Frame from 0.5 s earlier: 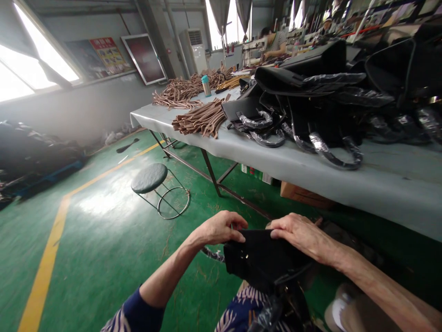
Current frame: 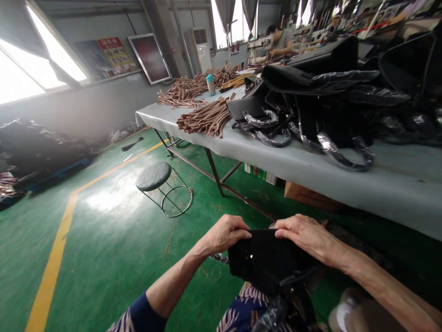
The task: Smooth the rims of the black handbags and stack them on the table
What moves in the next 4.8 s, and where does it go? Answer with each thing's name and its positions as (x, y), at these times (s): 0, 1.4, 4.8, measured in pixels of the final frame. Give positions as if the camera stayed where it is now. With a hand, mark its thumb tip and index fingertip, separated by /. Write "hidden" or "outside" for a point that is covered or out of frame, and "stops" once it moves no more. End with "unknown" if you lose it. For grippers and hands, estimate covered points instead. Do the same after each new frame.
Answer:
black handbag with wrapped handles: (269, 261) (272, 270) (304, 288)
left hand: (250, 236)/(252, 238) (292, 246)/(287, 239) (274, 245)/(286, 249)
right hand: (276, 231)/(277, 241) (300, 241)/(291, 242) (359, 306)/(338, 279)

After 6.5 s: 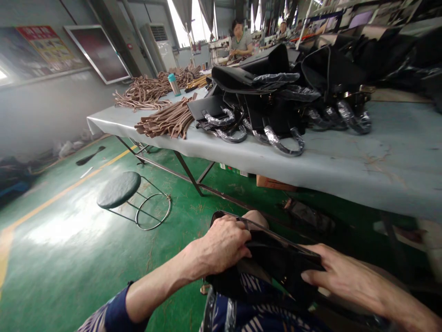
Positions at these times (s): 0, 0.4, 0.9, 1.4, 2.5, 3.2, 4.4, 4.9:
black handbag with wrapped handles: (269, 266) (269, 263) (272, 253) (271, 253) (271, 252) (272, 251) (273, 251) (270, 256)
left hand: (250, 257)/(244, 247) (255, 238)/(254, 237) (256, 227)/(255, 232) (259, 229)/(257, 232) (260, 219)/(256, 222) (258, 216)/(255, 221) (258, 215)/(258, 221) (261, 220)/(257, 225)
right hand: (310, 274)/(285, 259) (313, 276)/(288, 263) (301, 247)/(295, 226) (297, 238)/(286, 233) (296, 226)/(301, 239) (296, 226)/(298, 237) (282, 219)/(286, 232) (266, 220)/(270, 226)

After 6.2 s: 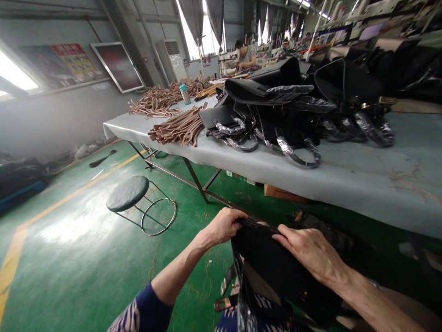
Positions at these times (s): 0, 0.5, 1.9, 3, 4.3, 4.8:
left hand: (236, 226)/(250, 221) (237, 229)/(263, 227) (254, 228)/(253, 230) (251, 226)/(252, 231) (244, 228)/(246, 224) (251, 230)/(250, 212)
right hand: (276, 235)/(281, 238) (279, 234)/(281, 232) (273, 228)/(268, 228) (257, 225)/(257, 229) (252, 224)/(251, 225) (255, 224)/(256, 228)

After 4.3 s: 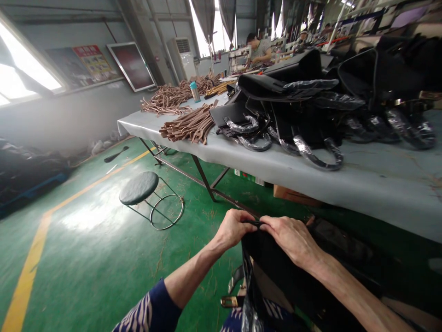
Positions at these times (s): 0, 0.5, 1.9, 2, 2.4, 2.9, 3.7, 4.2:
black handbag with wrapped handles: (287, 277) (295, 282) (278, 273) (275, 272) (274, 272) (270, 270) (267, 268) (267, 264)
left hand: (255, 230)/(257, 226) (263, 233)/(261, 214) (234, 261)/(238, 253) (234, 260)/(239, 249) (236, 255)/(235, 252) (232, 250)/(234, 249) (231, 247)/(236, 243) (237, 234)/(238, 240)
right hand: (263, 226)/(262, 228) (267, 227)/(267, 231) (267, 224)/(267, 232) (268, 224)/(267, 231) (263, 224)/(264, 231) (259, 224)/(260, 232) (254, 223)/(257, 231) (256, 222)/(259, 230)

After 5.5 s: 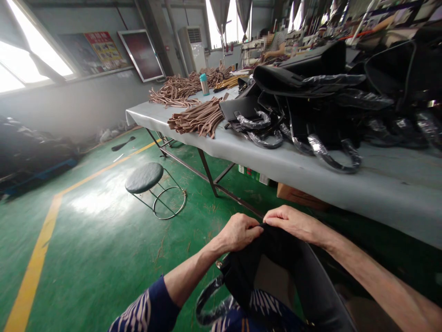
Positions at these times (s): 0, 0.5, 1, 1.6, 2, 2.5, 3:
black handbag with wrapped handles: (278, 267) (282, 272) (280, 270) (279, 278) (278, 274) (272, 272) (269, 270)
left hand: (261, 230)/(252, 240) (264, 225)/(258, 240) (262, 225)/(256, 238) (267, 230)/(257, 242) (233, 213)/(245, 233) (240, 247)/(244, 247) (219, 276)/(229, 249)
right hand: (265, 221)/(270, 232) (270, 223)/(274, 236) (272, 221)/(267, 227) (267, 229)/(262, 232) (261, 223)/(266, 234) (259, 225)/(264, 235) (255, 222)/(259, 231)

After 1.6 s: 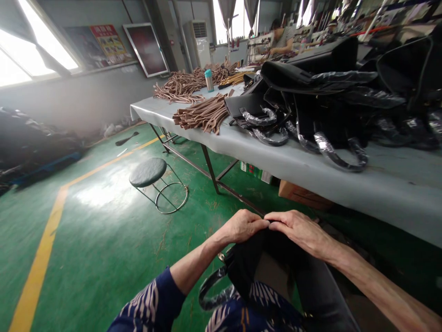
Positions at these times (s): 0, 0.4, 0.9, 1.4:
black handbag with wrapped handles: (280, 270) (279, 266) (273, 264) (270, 263)
left hand: (269, 224)/(259, 236) (237, 207)/(248, 227) (242, 239)/(246, 241) (222, 265)/(231, 242)
right hand: (270, 223)/(264, 227) (264, 218)/(268, 228) (262, 219)/(266, 230) (258, 217)/(261, 226)

